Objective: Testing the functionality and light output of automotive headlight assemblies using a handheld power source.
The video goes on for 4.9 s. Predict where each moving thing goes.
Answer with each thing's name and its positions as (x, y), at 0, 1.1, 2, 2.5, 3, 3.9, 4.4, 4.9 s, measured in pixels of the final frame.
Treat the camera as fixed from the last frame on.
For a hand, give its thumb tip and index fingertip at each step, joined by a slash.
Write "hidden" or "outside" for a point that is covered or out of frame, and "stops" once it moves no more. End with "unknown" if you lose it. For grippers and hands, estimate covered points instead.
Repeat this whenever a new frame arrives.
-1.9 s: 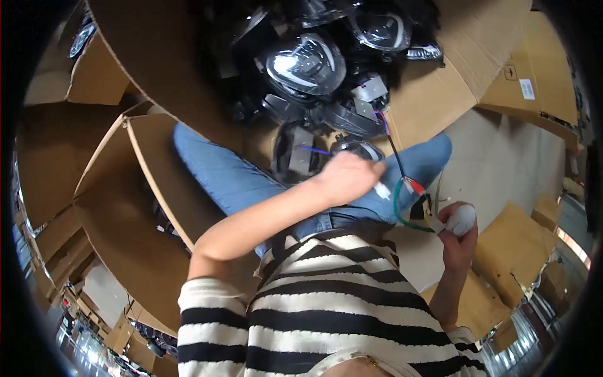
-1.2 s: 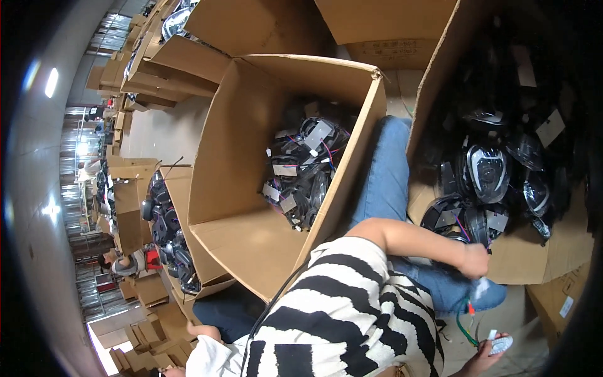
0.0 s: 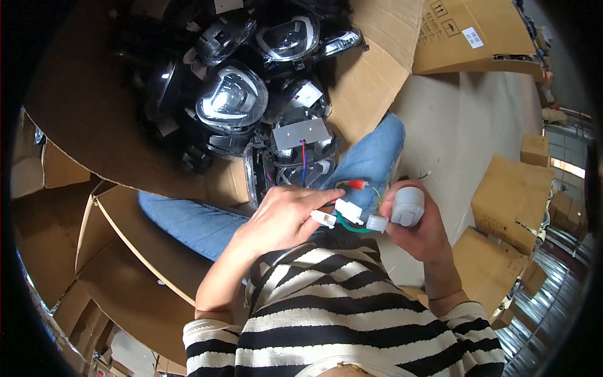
white handheld power tester with wires: (407, 206) (372, 219) (379, 232) (380, 236) (386, 218) (401, 211) (403, 210) (402, 206)
black headlight assembly with wires: (303, 143) (351, 159) (336, 144) (325, 147) (105, 299) hidden hidden hidden
black headlight assembly with wires: (303, 175) (303, 175) (303, 175) (303, 175) (303, 175) (303, 175) (303, 175) (292, 159)
left hand: (323, 213)/(339, 193) (320, 213)/(319, 196) (316, 234)/(339, 217) (317, 238)/(335, 217) unknown
right hand: (391, 228)/(391, 199) (359, 234)/(380, 212) (373, 240)/(378, 223) (370, 248)/(377, 223) (376, 229)/(383, 207) (390, 219)/(396, 197) (393, 217)/(396, 197) (393, 213)/(396, 194)

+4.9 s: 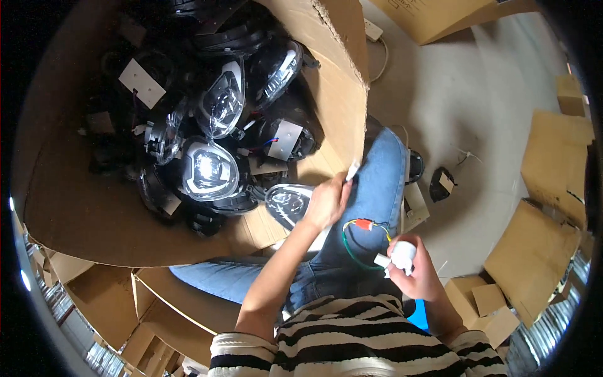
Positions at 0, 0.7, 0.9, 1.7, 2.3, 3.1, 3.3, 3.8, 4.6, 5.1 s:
white handheld power tester with wires: (402, 256) (394, 259) (389, 261) (411, 250) (379, 253) (371, 244) (366, 246) (385, 263) (375, 282) (366, 282)
black headlight assembly with wires: (292, 205) (289, 220) (284, 222) (273, 235) (287, 195) (266, 210) (260, 211) (260, 227) (279, 245) (278, 247)
black headlight assembly with wires: (285, 139) (285, 139) (285, 139) (285, 139) (285, 139) (298, 197) (302, 202) (281, 186) (302, 219) (304, 220)
left hand: (348, 185)/(345, 179) (344, 258)/(359, 233) (344, 260)/(355, 236) (339, 256)/(336, 235) (263, 137)/(270, 137) (300, 213)/(294, 220) (292, 207)/(291, 202) (303, 238)/(302, 218) (318, 280)/(323, 265) (317, 291)/(321, 277)
right hand: (391, 266)/(395, 243) (377, 278)/(379, 252) (376, 277)/(380, 252) (404, 258)/(402, 240) (363, 264)/(369, 241) (358, 256)/(361, 233) (355, 258)/(359, 234) (367, 275)/(372, 248) (357, 297)/(361, 271) (359, 296)/(357, 272)

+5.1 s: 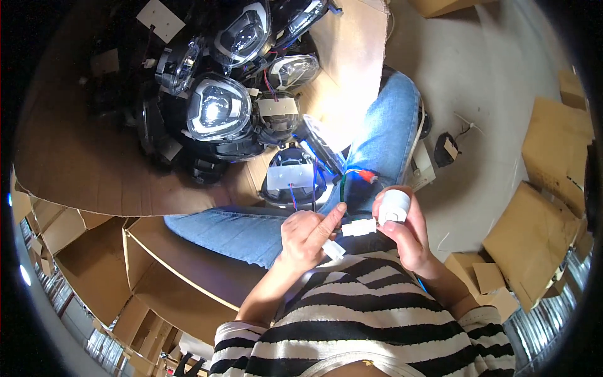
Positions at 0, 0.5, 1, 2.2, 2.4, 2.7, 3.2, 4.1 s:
white handheld power tester with wires: (393, 208) (417, 189) (414, 175) (387, 195) (391, 201) (386, 209) (396, 214) (427, 175)
black headlight assembly with wires: (292, 177) (271, 172) (269, 167) (269, 168) (271, 173) (271, 171) (265, 187) (183, 268)
black headlight assembly with wires: (322, 146) (309, 115) (324, 107) (309, 131) (320, 147) (325, 161) (317, 175) (225, 280)
black headlight assembly with wires: (278, 113) (278, 113) hidden (273, 117) (283, 125) (296, 129) (289, 142) (184, 249)
left hand: (334, 231)/(342, 206) (307, 130)/(319, 119) (276, 89)/(283, 94) (320, 183)/(316, 151) (328, 208)/(335, 175) (334, 213)/(338, 184) (343, 227)/(351, 201) (203, 303)/(232, 287)
right hand: (387, 224)/(383, 197) (413, 197)/(405, 177) (411, 180)/(401, 165) (371, 210)/(371, 181) (373, 223)/(371, 188) (367, 236)/(366, 201) (384, 237)/(382, 201) (421, 177)/(418, 156)

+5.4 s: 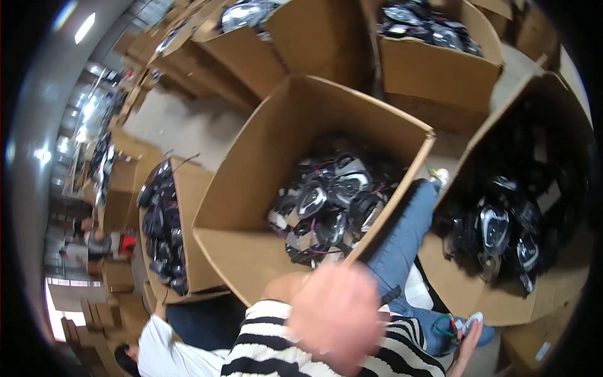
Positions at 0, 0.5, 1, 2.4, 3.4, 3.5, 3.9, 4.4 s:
white handheld power tester with wires: (473, 322) (469, 327) (465, 336) (456, 338) (461, 334) (466, 337) (466, 337) (480, 334)
black headlight assembly with wires: (453, 238) (453, 238) (453, 238) (453, 238) (455, 268) (459, 271) (462, 272) (471, 280)
left hand: (378, 309)/(376, 299) outside outside (460, 241)/(459, 229) (444, 218)/(447, 221) (449, 222)/(452, 225) (472, 297)/(472, 299) (463, 309)/(461, 312)
right hand: (480, 323)/(478, 318) (473, 326)/(470, 322) (456, 340)/(467, 332) (448, 340)/(459, 331) (452, 337)/(464, 328) (455, 338)/(467, 329) (456, 337)/(467, 330) (468, 335)/(478, 324)

